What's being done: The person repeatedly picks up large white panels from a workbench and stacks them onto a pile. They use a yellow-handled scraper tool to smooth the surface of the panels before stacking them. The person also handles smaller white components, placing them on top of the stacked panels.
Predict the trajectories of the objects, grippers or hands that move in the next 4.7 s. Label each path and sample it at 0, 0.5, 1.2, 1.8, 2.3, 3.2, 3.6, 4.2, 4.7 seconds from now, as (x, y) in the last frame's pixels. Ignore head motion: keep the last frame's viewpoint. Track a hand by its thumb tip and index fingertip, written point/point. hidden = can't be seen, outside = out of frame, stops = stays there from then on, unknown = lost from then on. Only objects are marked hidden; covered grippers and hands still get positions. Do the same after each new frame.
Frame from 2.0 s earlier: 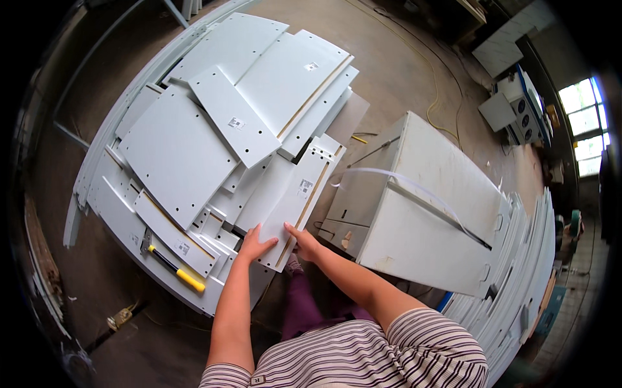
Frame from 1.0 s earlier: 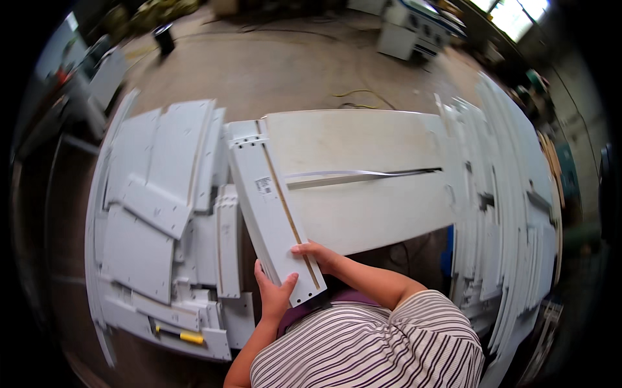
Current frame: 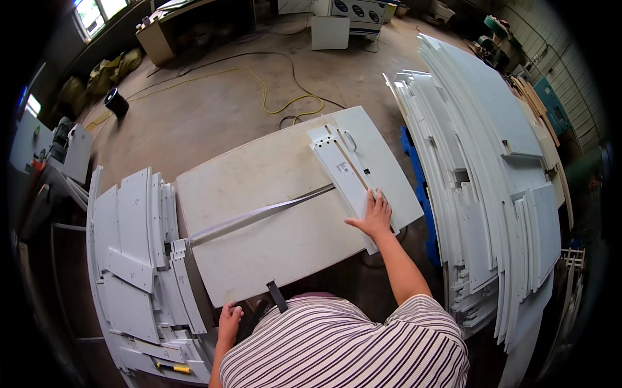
stack of narrow white grooved panels: (350, 179) (349, 180) (341, 193) (343, 189) stops
left hand: (239, 309)/(235, 303) (240, 323)/(237, 318) (246, 331)/(244, 327) (253, 334)/(251, 331) (233, 329)/(232, 330) (216, 319)/(189, 317) (218, 319)/(192, 316) (221, 320)/(193, 314) (216, 313)/(204, 314)
right hand: (356, 217)/(374, 189) (357, 211)/(374, 183) (324, 226)/(337, 204) (351, 209)/(367, 181) (353, 201)/(360, 179) (299, 263)/(291, 243) (289, 269)/(283, 251) (205, 304)/(214, 295) (204, 292)/(221, 281)

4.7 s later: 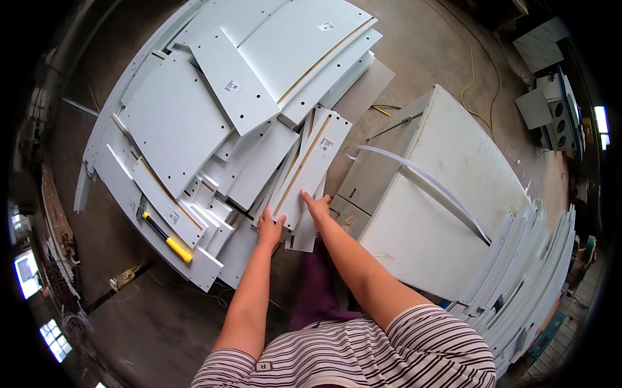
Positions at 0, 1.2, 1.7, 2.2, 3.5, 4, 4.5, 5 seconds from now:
stack of narrow white grooved panels: (503, 264) (503, 264) (503, 264) (503, 264) (499, 277) (497, 268) stops
stack of narrow white grooved panels: (311, 169) (480, 234) (495, 253) (490, 263) (497, 266) (491, 263) (489, 267) (491, 273)
left hand: (287, 221)/(268, 206) (466, 264)/(458, 247) (478, 266)/(463, 247) (464, 282)/(461, 262) (464, 283)/(462, 276) (460, 277)/(457, 271) (456, 284)/(447, 275) (463, 282)/(454, 283)
right hand: (303, 191)/(325, 195) (478, 258)/(462, 253) (489, 287)/(493, 282) (478, 297)/(486, 288) (484, 310)/(486, 308) (479, 303)/(478, 297) (475, 308)/(479, 301) (472, 318)/(479, 310)

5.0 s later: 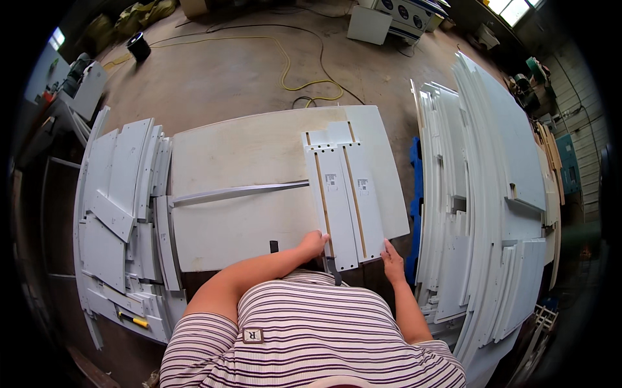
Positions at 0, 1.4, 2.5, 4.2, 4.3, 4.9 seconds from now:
white plastic strap: (240, 190) (253, 134) (276, 150) (343, 169) stops
left hand: (325, 233)/(320, 240) (125, 149)/(110, 110) (236, 180)/(237, 175) (242, 228)/(243, 229) (239, 227)/(241, 228) (209, 222)/(210, 223)
right hand: (383, 254)/(386, 241) (391, 166)/(385, 164) (371, 179)/(376, 172) (370, 240)/(355, 240) (370, 240)/(355, 240) (373, 247)/(355, 246)

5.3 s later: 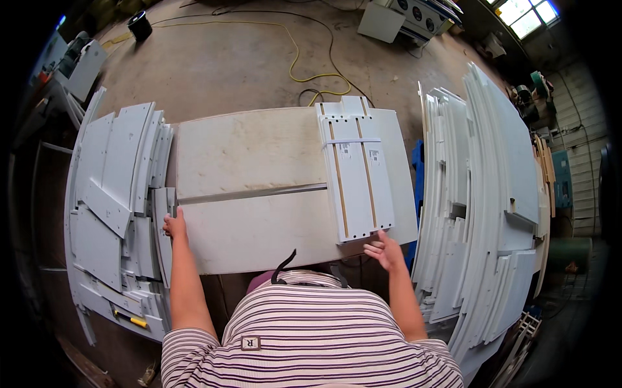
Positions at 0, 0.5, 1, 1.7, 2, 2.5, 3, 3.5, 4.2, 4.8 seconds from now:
stack of narrow white grooved panels: (355, 170) (354, 167) (354, 167) (354, 167) (354, 167) (354, 167) (354, 167) (354, 167) (353, 154) (358, 143)
stack of narrow white grooved panels: (357, 176) (356, 173) (356, 173) (356, 173) (356, 173) (356, 173) (356, 173) (356, 173) (355, 160) (359, 150)
white plastic strap: (354, 141) (355, 136) (355, 136) (355, 136) (355, 136) (355, 136) (355, 136) (355, 136) (356, 126) (362, 113)
white plastic strap: hidden (172, 112) (307, 189) (323, 181) (317, 174) (354, 167) (364, 184) (356, 180) (351, 173) (357, 164)
left hand: (179, 208)/(170, 216) (214, 162)/(209, 151) (282, 193)/(294, 185) (156, 197)/(156, 166) (179, 197)/(186, 161) (197, 204)/(211, 163) (311, 193)/(330, 185) (322, 207)/(319, 193) (320, 208)/(318, 211) (324, 201)/(318, 205)
right hand: (384, 230)/(376, 233) (365, 224)/(361, 226) (347, 185)/(343, 184) (398, 173)/(394, 169) (384, 172)/(379, 170) (388, 184)/(393, 182) (355, 224)/(353, 219) (375, 226)/(373, 225) (361, 188)/(366, 187) (368, 183)/(373, 184)

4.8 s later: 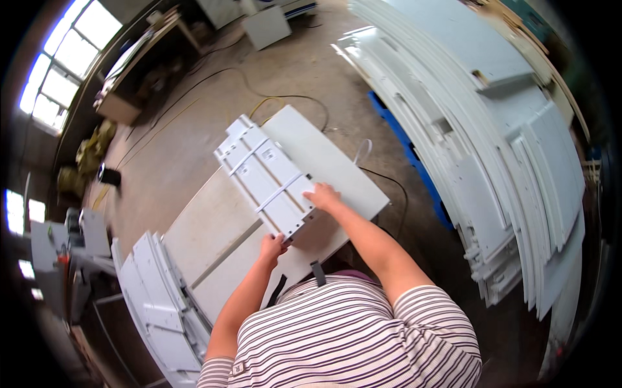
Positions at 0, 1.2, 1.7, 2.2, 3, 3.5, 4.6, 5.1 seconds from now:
stack of narrow white grooved panels: (265, 178) (230, 209) (296, 208) (521, 284) (567, 287) (542, 249) (536, 169) (527, 161)
stack of narrow white grooved panels: (268, 183) (231, 214) (295, 218) (520, 293) (565, 294) (542, 254) (535, 171) (524, 163)
white plastic strap: (249, 156) (212, 178) (286, 158) (551, 253) hidden (564, 236) (553, 161) (545, 154)
white plastic strap: (279, 192) (231, 229) (289, 243) (501, 307) (546, 309) (533, 258) (527, 169) (518, 157)
left hand: (281, 233)/(281, 237) (198, 229)/(224, 232) (247, 225)/(264, 218) (488, 263)/(480, 266) (546, 274)/(537, 272) (536, 230)/(526, 229) (496, 205)/(518, 189) (490, 202)/(503, 190)
right hand: (304, 196)/(315, 189) (254, 239)/(264, 225) (313, 274)/(327, 247) (483, 336)/(487, 319) (525, 339)/(530, 316) (521, 285)/(518, 271) (529, 174)/(542, 174) (520, 162)/(531, 159)

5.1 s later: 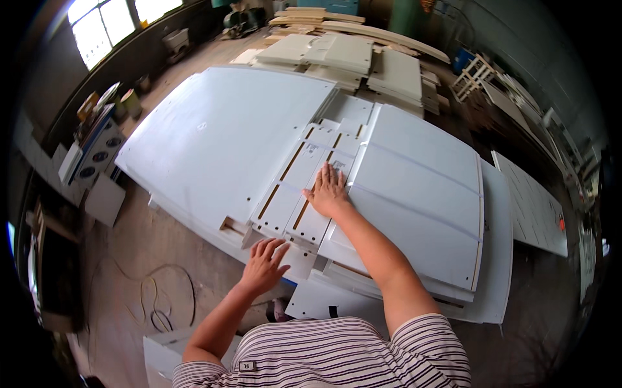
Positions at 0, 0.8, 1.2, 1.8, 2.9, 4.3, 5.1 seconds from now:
white plastic strap: outside outside outside outside outside (206, 327) (206, 327)
right hand: (306, 188)/(323, 168) (271, 305)/(269, 295) outside outside outside unknown

